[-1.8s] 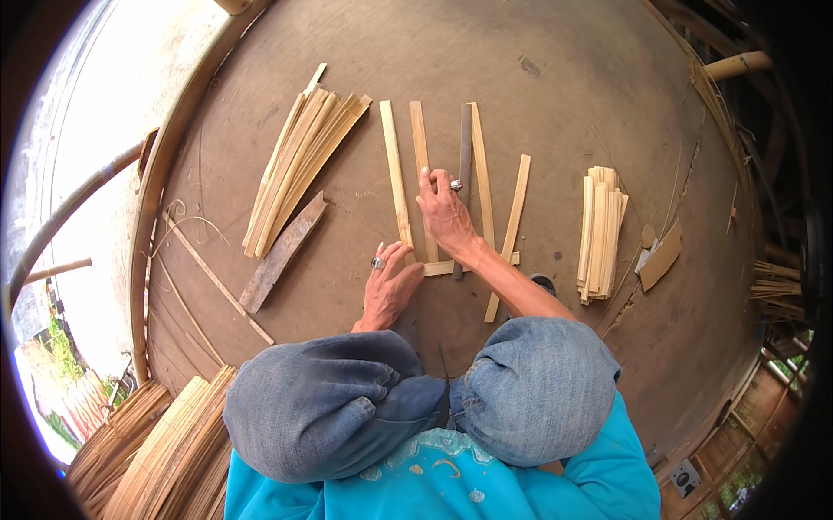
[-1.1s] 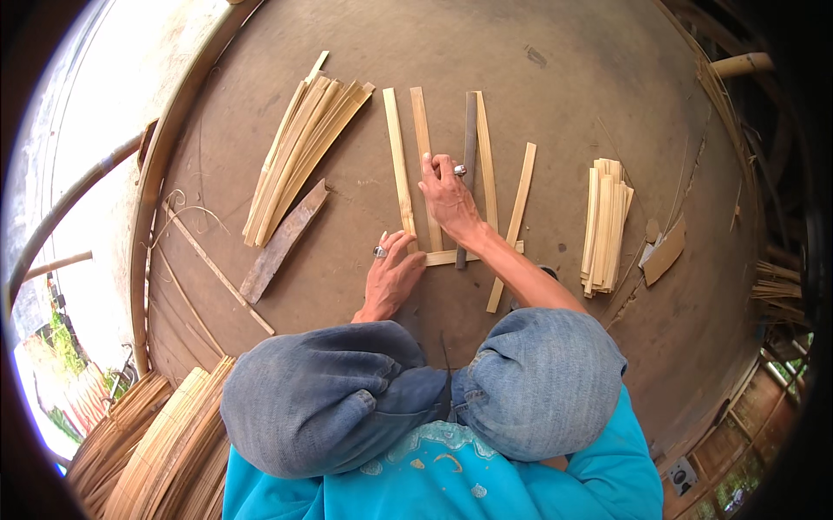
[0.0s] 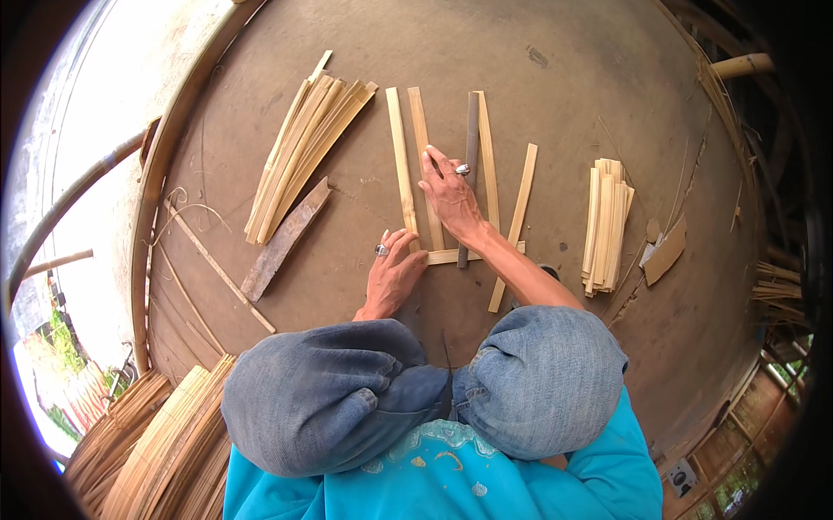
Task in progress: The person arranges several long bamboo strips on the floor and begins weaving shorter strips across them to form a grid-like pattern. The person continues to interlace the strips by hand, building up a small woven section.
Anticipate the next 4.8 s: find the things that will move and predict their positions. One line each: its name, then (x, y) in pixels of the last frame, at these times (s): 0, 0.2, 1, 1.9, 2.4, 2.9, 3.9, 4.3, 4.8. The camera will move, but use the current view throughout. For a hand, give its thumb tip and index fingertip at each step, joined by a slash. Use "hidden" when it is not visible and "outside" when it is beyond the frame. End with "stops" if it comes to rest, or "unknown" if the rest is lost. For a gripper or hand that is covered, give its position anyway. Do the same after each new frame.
long dark gray bamboo strip: (471, 177) (471, 177) (471, 177) (471, 177) (467, 178) (469, 179) (455, 170) stops
left hand: (423, 268)/(426, 254) (424, 270)/(425, 253) (435, 267)/(438, 251) (437, 264)/(439, 251) (444, 261)/(438, 231) (446, 260)/(434, 215) unknown
right hand: (423, 184)/(424, 155) (422, 184)/(423, 155) (421, 187)/(423, 155) (423, 185)/(423, 156) (458, 193)/(478, 193) (460, 189)/(474, 186) (450, 182)/(467, 183) (450, 181)/(467, 184) (473, 181)/(491, 186)

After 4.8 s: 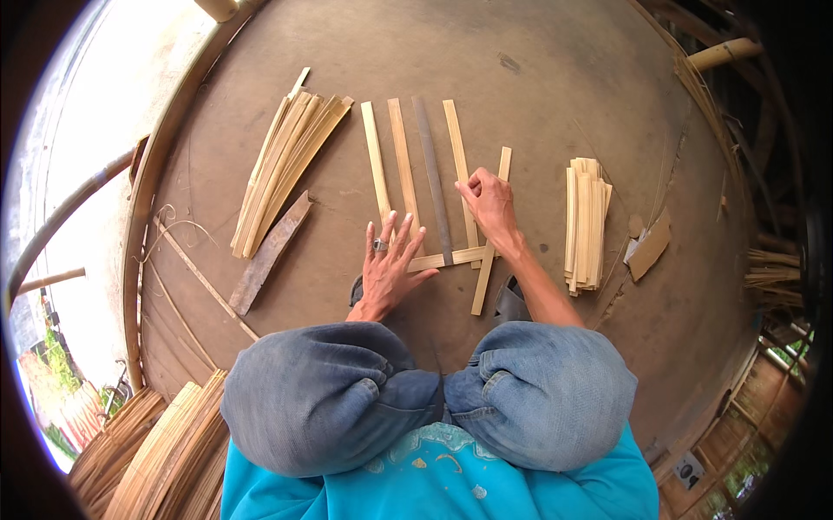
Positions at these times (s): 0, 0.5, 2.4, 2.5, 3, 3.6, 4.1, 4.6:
long pale bamboo strip: (493, 231) (493, 231) (494, 214) (493, 210) (486, 173) stops
left hand: (436, 273)/(424, 231) (462, 270)/(455, 252) stops
right hand: (452, 189)/(470, 193) (460, 204)/(478, 205) (485, 204)/(501, 207) (484, 200)/(500, 202) (474, 162)/(490, 163) (473, 167)/(488, 157) stops

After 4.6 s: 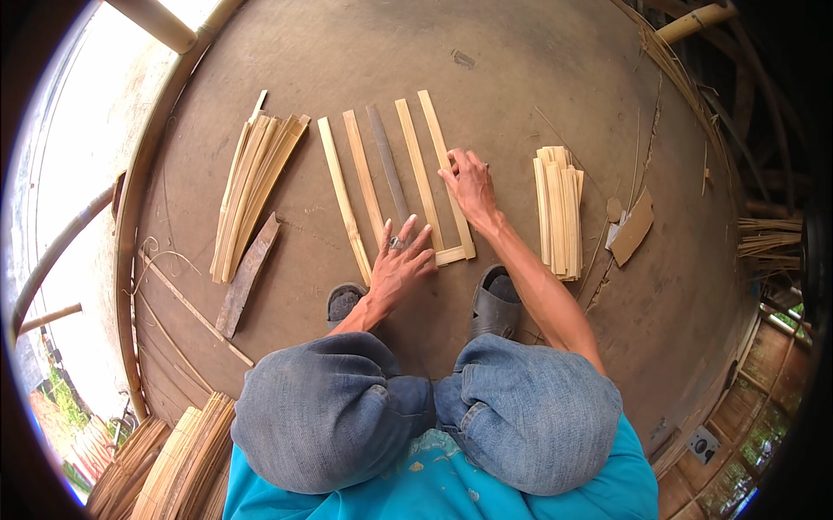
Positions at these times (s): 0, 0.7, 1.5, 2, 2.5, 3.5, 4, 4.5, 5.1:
short pale bamboo strip: hidden hidden hidden hidden (569, 192) (532, 158) (416, 177) (386, 200) (380, 203)
left hand: (433, 269)/(429, 255) (435, 271)/(430, 252) (367, 242)/(369, 230) (372, 258)/(373, 246) (381, 256)/(381, 240) (389, 234)/(397, 211) (350, 248)/(347, 223) (339, 284)/(333, 261) (332, 303)/(328, 278)
right hand: (441, 173)/(449, 158) (442, 172)/(450, 157) (585, 223)/(586, 220) (552, 240)/(563, 233) (562, 218)/(568, 219) (529, 199)/(529, 198) (423, 210)/(440, 202) (400, 220)/(414, 211) (391, 224)/(407, 215)

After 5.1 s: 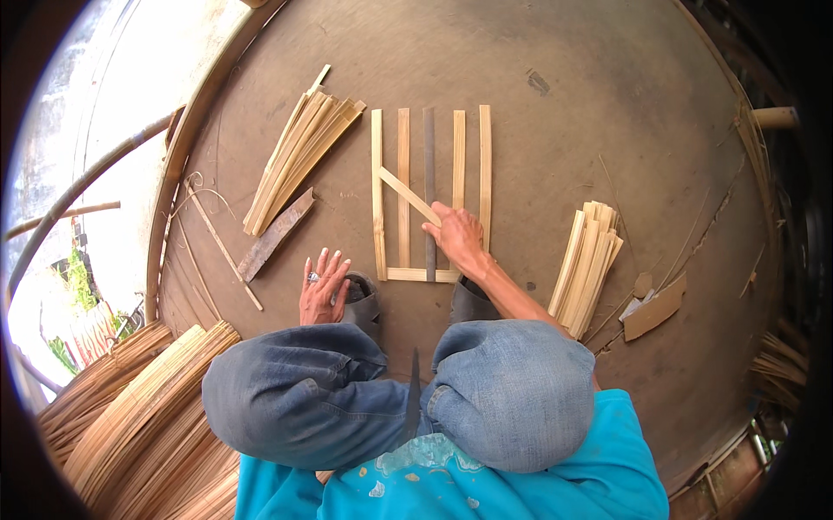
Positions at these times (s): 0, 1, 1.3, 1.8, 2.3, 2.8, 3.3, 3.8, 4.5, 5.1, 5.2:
short pale bamboo strip: (418, 203) (434, 197) (444, 170) (452, 115) (441, 115) (433, 111) (434, 110) (433, 115) (438, 130) (442, 127) (445, 126)
left hand: (345, 282)/(348, 259) (429, 269)/(439, 250) (404, 212)/(403, 201) (411, 133)/(404, 128) (423, 139)/(400, 134) (421, 141)/(402, 138) (419, 139)/(401, 135) (419, 139)/(403, 133) (418, 139)/(399, 130) stops
right hand: (422, 226)/(440, 222) (434, 225)/(453, 227) (447, 194)/(464, 195) (462, 139)/(474, 122) (453, 136)/(459, 117) (447, 129)/(448, 108) (448, 129)/(447, 106) (447, 132)/(442, 110) (445, 136)/(433, 123) (467, 136)/(477, 126) (469, 146)/(481, 140)

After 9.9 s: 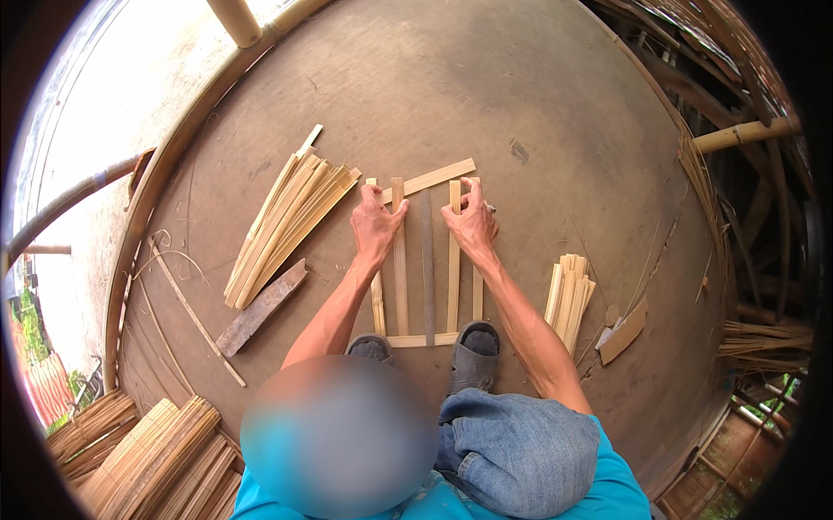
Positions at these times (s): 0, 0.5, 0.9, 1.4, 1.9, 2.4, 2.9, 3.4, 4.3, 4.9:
short pale bamboo strip: (427, 181) (429, 185) (427, 187) (429, 199) (427, 227) (427, 275) (426, 298) (427, 306) stops
left hand: (406, 202)/(379, 193) (405, 202)/(384, 193) (405, 202)/(386, 195) (388, 193)/(388, 194) (385, 233)/(383, 229) (384, 284)/(385, 272) (385, 305)/(386, 297) (387, 316)/(387, 307) (401, 315)/(402, 281) (408, 316)/(401, 258)
right hand: (448, 209)/(462, 182) (461, 201)/(463, 182) (467, 192)/(468, 174) (470, 206)/(470, 194) (468, 229)/(467, 218) (471, 278)/(468, 266) (471, 304)/(468, 291) (469, 310)/(468, 297) (461, 315)/(462, 288) (446, 309)/(449, 272)

